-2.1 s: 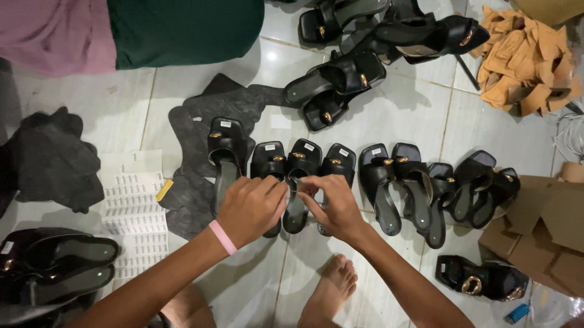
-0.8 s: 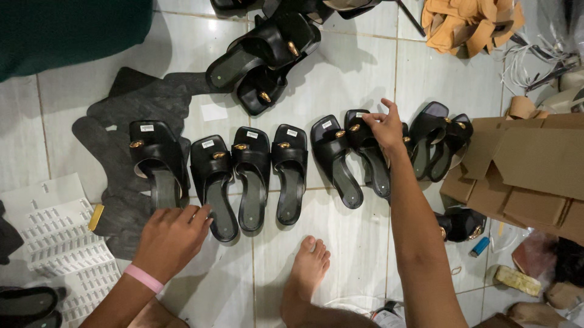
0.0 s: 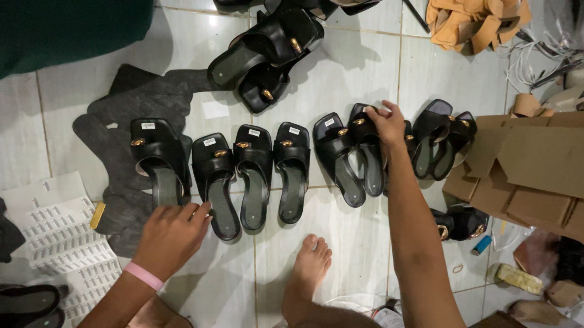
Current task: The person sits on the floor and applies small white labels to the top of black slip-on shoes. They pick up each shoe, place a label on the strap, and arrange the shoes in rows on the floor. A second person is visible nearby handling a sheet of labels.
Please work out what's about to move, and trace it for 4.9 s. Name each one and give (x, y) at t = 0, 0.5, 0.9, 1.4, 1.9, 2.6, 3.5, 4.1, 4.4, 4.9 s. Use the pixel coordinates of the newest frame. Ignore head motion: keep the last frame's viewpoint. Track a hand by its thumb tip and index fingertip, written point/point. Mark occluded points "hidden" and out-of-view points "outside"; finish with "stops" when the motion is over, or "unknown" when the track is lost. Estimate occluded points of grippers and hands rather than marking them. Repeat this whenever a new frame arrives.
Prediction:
black slip-on sandal with gold buckle: (366, 149) (364, 155) (370, 145) (359, 137) stops
white sheet of labels: (64, 244) (64, 244) (64, 244) (74, 249) (69, 211) (69, 233) (53, 251) stops
left hand: (208, 220)/(206, 206) (205, 223)/(204, 207) (191, 225)/(191, 210) (73, 187)/(50, 181) (95, 219)/(24, 210) (61, 210)/(41, 208) (37, 189)/(50, 186) (40, 189)/(54, 186) (41, 194)/(55, 191) (37, 190)/(46, 183)
right hand: (363, 107)/(383, 97) (341, 116)/(363, 87) (330, 108)/(336, 92) (262, 284)/(248, 267) (208, 279)/(191, 273) (112, 211)/(84, 201) (67, 211)/(40, 202) (69, 212)/(47, 201) (64, 214)/(51, 203) (60, 213)/(46, 209)

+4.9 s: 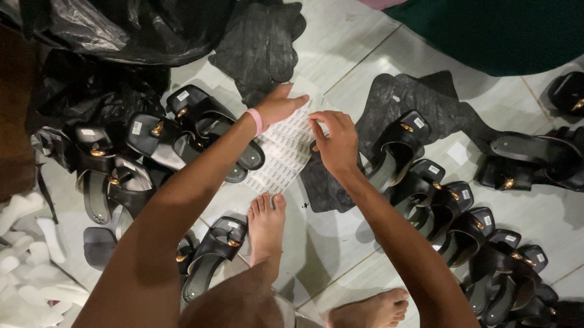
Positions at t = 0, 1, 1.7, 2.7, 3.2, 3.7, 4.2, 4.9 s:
small white label: hidden hidden hidden hidden outside (550, 272) (531, 304) (518, 304)
small white label: hidden hidden hidden hidden hidden hidden (572, 319) (557, 318)
small white label: hidden hidden hidden hidden hidden hidden (580, 323) (565, 320)
left hand: (313, 94)/(307, 89) (297, 135)/(311, 106) (303, 121)/(307, 97) (478, 185)/(474, 172) outside (581, 286)/(578, 280) (536, 308)/(547, 309) (532, 313)/(525, 307)
right hand: (313, 124)/(313, 115) (332, 153)/(344, 121) (306, 133)/(308, 115) (476, 205)/(505, 169) outside (555, 292)/outside (542, 319)/outside (532, 317)/outside

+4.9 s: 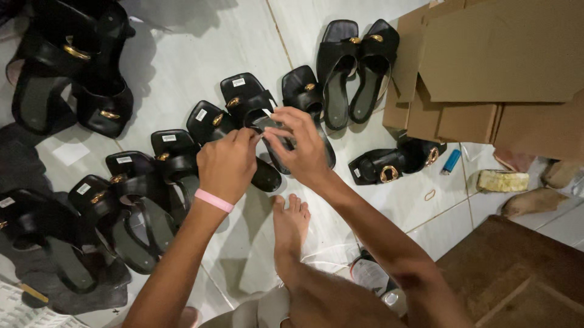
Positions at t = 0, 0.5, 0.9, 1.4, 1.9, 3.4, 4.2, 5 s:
black slip-on sandal with gold buckle: (305, 98) (305, 98) (305, 98) (306, 116) (306, 115) (300, 117) (272, 130) (248, 119)
black slip-on sandal with gold buckle: (337, 73) (337, 73) (337, 73) (337, 73) (337, 73) (324, 56) (271, 67) (271, 67)
small white label: (261, 134) (261, 131) (285, 74) (283, 63) (286, 66) (261, 74) stops
small white label: (267, 113) hidden hidden hidden hidden hidden (319, 55) (279, 69)
small white label: (273, 104) hidden hidden hidden hidden hidden (330, 39) (296, 57)
left hand: (256, 138)/(251, 140) (258, 136)/(258, 126) (305, 116)/(290, 88) (316, 116)/(291, 88) (315, 116)/(291, 89) (302, 117)/(289, 90) (275, 134)/(266, 104) (280, 90)/(276, 84)
right hand: (268, 134)/(276, 113) (277, 126)/(285, 101) (300, 64)/(316, 9) (297, 59)/(318, 5) (296, 62)/(317, 7) (296, 61)/(320, 6) (331, 67)/(336, 28) (293, 110)/(300, 64)

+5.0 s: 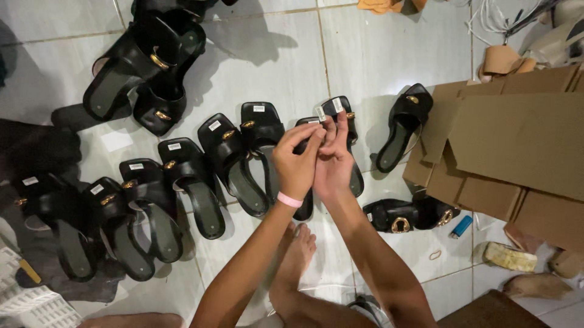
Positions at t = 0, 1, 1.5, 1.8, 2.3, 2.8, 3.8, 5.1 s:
black slip-on sandal with gold buckle: (306, 169) (306, 169) (306, 169) (306, 169) (306, 169) (303, 150) (305, 153) (288, 121)
black slip-on sandal with gold buckle: (403, 126) (403, 126) (403, 126) (403, 126) (403, 126) (403, 126) (403, 126) (366, 155)
small white label: (321, 113) (305, 138) (301, 141) (302, 141) (342, 110) (336, 103) (333, 105) (321, 59)
small white label: (338, 105) (326, 108) (339, 99) (346, 94) (357, 86) hidden hidden hidden
left hand: (319, 132)/(316, 126) (300, 143)/(298, 137) (293, 145)/(294, 142) (293, 146)/(294, 143) (322, 166)/(320, 137) (344, 178)/(343, 150) (344, 178)/(341, 152) (312, 132)/(309, 115)
right hand: (325, 151)/(339, 112) (313, 138)/(332, 112) (309, 145)/(318, 119) (311, 143)/(318, 120) (348, 107)/(361, 86) (338, 99)/(352, 65) (333, 103)/(352, 64) (349, 176)/(374, 147)

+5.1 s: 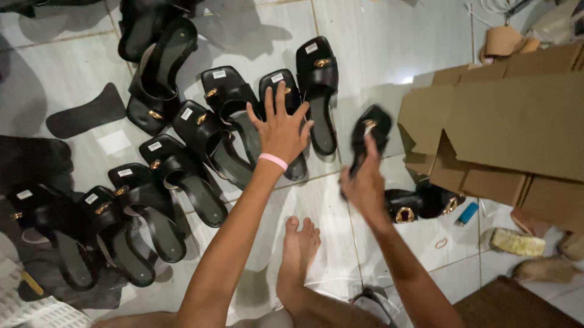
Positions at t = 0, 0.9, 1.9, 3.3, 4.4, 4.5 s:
black slip-on sandal with gold buckle: (366, 146) (339, 217) (339, 217) (340, 200) stops
small white label: hidden (374, 154) (328, 151) (366, 171) (355, 162) (355, 163)
left hand: (310, 124)/(306, 107) (356, 186)/(350, 173) (325, 160)/(322, 156) (331, 185)/(350, 168) stops
right hand: (350, 167)/(374, 137) (393, 167)/(379, 158) (346, 168)/(352, 153) (370, 169)/(372, 168) (359, 160)/(362, 158) (359, 161)/(361, 159)

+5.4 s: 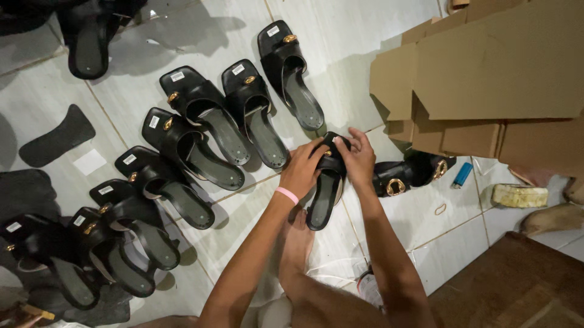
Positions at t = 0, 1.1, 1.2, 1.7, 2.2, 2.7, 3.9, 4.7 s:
black slip-on sandal with gold buckle: (47, 260) (47, 260) (47, 260) (47, 260) (47, 260) (59, 237) hidden hidden
black slip-on sandal with gold buckle: (109, 251) (109, 251) (109, 251) (109, 251) (109, 251) (109, 251) (123, 238) (181, 231)
black slip-on sandal with gold buckle: (135, 223) (135, 223) (135, 223) (135, 223) (135, 223) (135, 223) (140, 207) (185, 204)
black slip-on sandal with gold buckle: (327, 180) (335, 150) (335, 129) (303, 94) (303, 94) (303, 94) (303, 94) hidden
left hand: (318, 171)/(328, 145) (329, 174)/(331, 151) (321, 174)/(327, 162) (142, 242)/(143, 227) (142, 293)/(95, 287) (124, 240)/(68, 252) (181, 215)/(150, 204) (225, 227)/(189, 201)
right hand: (337, 133)/(352, 121) (352, 102)/(358, 87) (348, 76)/(354, 62) (208, 102)/(196, 71) (160, 196)/(120, 170) (197, 169)/(171, 140) (194, 25)/outside outside

